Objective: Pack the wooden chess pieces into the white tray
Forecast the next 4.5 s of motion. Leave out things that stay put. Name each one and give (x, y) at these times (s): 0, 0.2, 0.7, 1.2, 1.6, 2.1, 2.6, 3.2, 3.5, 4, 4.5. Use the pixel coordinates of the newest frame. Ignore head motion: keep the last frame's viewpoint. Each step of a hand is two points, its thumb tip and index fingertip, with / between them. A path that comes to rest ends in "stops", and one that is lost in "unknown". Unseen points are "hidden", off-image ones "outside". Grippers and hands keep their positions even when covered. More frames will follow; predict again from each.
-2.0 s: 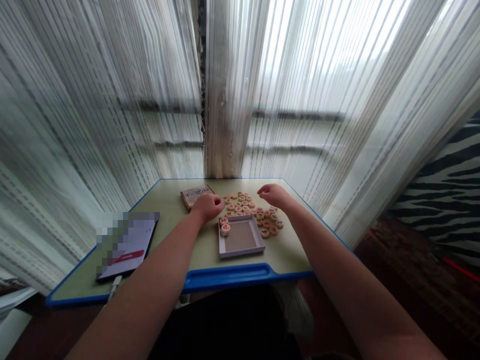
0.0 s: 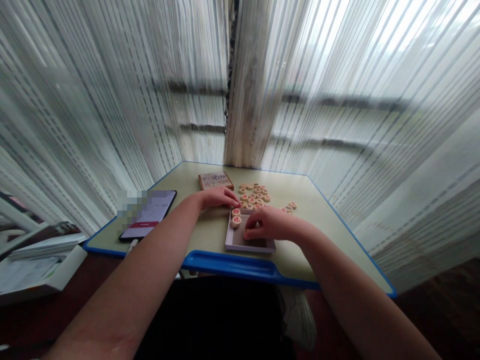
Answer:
round wooden chess piece with red character: hidden (251, 240) (247, 235) (238, 234) (236, 233) stops
right hand: (245, 236)/(247, 235) (252, 242)/(247, 235) (249, 237)/(244, 229) (247, 234)/(244, 234) (239, 236)/(242, 232) (236, 235)/(245, 232) (243, 224)/(247, 224) (241, 222)/(237, 217) (236, 224)/(234, 221) (236, 229)/(235, 224) (235, 234)/(232, 234)

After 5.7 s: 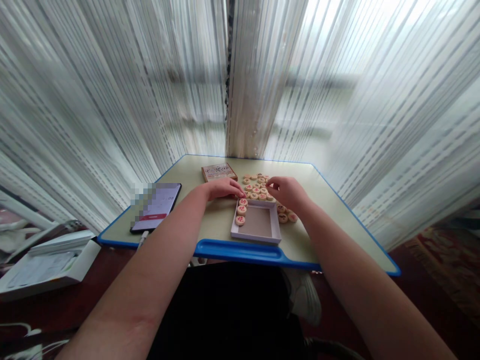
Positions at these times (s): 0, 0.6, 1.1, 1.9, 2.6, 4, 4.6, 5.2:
round wooden chess piece with red character: hidden hidden hidden hidden hidden (292, 216) (289, 210) (259, 203)
left hand: (244, 196)/(245, 196) (245, 196)/(246, 197) (245, 194)/(245, 195) (245, 194)/(245, 196) (245, 193)/(244, 196) (246, 188)/(249, 187) (246, 190)/(254, 189) (247, 185)/(250, 186)
right hand: (267, 187)/(265, 187) (273, 193)/(272, 191) (272, 193)/(270, 191) (275, 188)/(272, 187) (291, 187)/(282, 181) (290, 202)/(291, 203) (290, 216)/(282, 208) (256, 209)/(253, 204)

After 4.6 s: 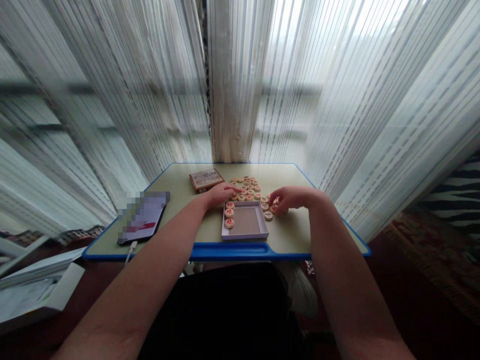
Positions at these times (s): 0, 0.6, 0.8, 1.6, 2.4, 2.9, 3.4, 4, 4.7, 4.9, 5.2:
round wooden chess piece with red character: (275, 208) (245, 203) (240, 201) (234, 197) (243, 210) (242, 210) (240, 210) (243, 212) (233, 215) (229, 220) (229, 221)
left hand: (233, 193)/(241, 191) (233, 187)/(237, 188) (232, 188)/(236, 183) (234, 187)/(236, 191) (225, 199)/(223, 202) stops
right hand: (275, 213)/(268, 206) (243, 209)/(240, 205) (237, 208)/(235, 203) (236, 203)/(238, 196) (246, 216)/(240, 214) (246, 217)/(239, 214) (242, 214)/(235, 208) (244, 217)/(237, 211) (236, 220)/(231, 215) (231, 225)/(227, 220) (233, 225)/(227, 219)

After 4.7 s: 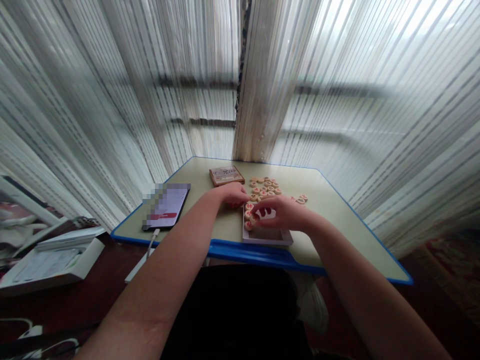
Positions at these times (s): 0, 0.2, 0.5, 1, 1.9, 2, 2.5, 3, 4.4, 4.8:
round wooden chess piece with red character: hidden hidden hidden hidden hidden hidden hidden hidden (278, 216) (264, 232)
left hand: (247, 202)/(242, 204) (248, 202)/(242, 205) (247, 202)/(242, 205) (247, 202)/(242, 204) (239, 191)/(239, 196) (238, 192)/(239, 194) (236, 190)/(237, 191) (238, 194)/(240, 193) (241, 197)/(241, 199) (247, 201)/(245, 204)
right hand: (257, 223)/(252, 216) (252, 226)/(247, 220) (253, 227)/(247, 220) (259, 211)/(253, 209) (285, 185)/(278, 185) (289, 185)/(281, 183) (264, 195)/(259, 192) (275, 192)/(273, 194) (268, 215)/(267, 207) (261, 233)/(261, 232)

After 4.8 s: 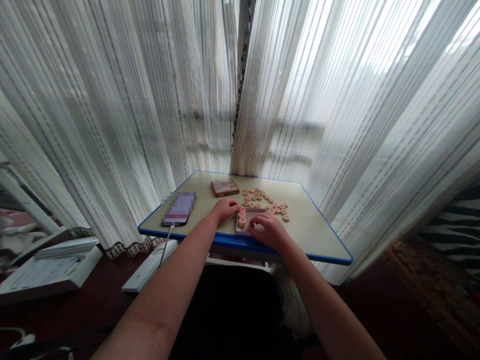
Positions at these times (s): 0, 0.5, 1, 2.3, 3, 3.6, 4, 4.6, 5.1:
round wooden chess piece with red character: (252, 227) (251, 227) (249, 228) (244, 228) (240, 228) stops
right hand: (250, 227)/(250, 227) (250, 227)/(250, 229) (253, 225)/(251, 228) (250, 226)/(252, 233) (254, 221)/(252, 224) (267, 197)/(266, 195) (269, 202)/(268, 200) (269, 194)/(268, 193) (267, 198)/(265, 198)

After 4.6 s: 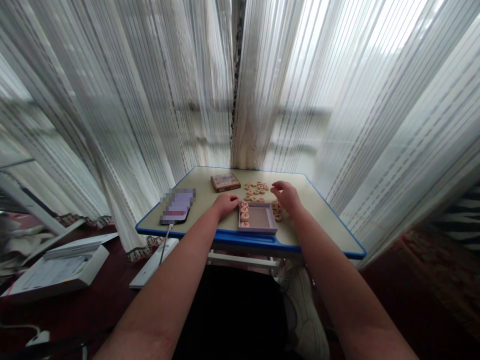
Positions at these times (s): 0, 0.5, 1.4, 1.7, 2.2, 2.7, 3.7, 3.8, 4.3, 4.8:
round wooden chess piece with red character: hidden hidden hidden hidden hidden (272, 189) (269, 188) (270, 187) (272, 171) (245, 207)
right hand: (272, 187)/(271, 186) (271, 191)/(269, 191) (282, 183)/(280, 178) (281, 178)/(282, 177) (276, 180)/(277, 179) (270, 186)/(270, 184) (267, 189)/(267, 186) (267, 188)/(267, 184) (272, 170)/(271, 168) (247, 208)/(244, 204)

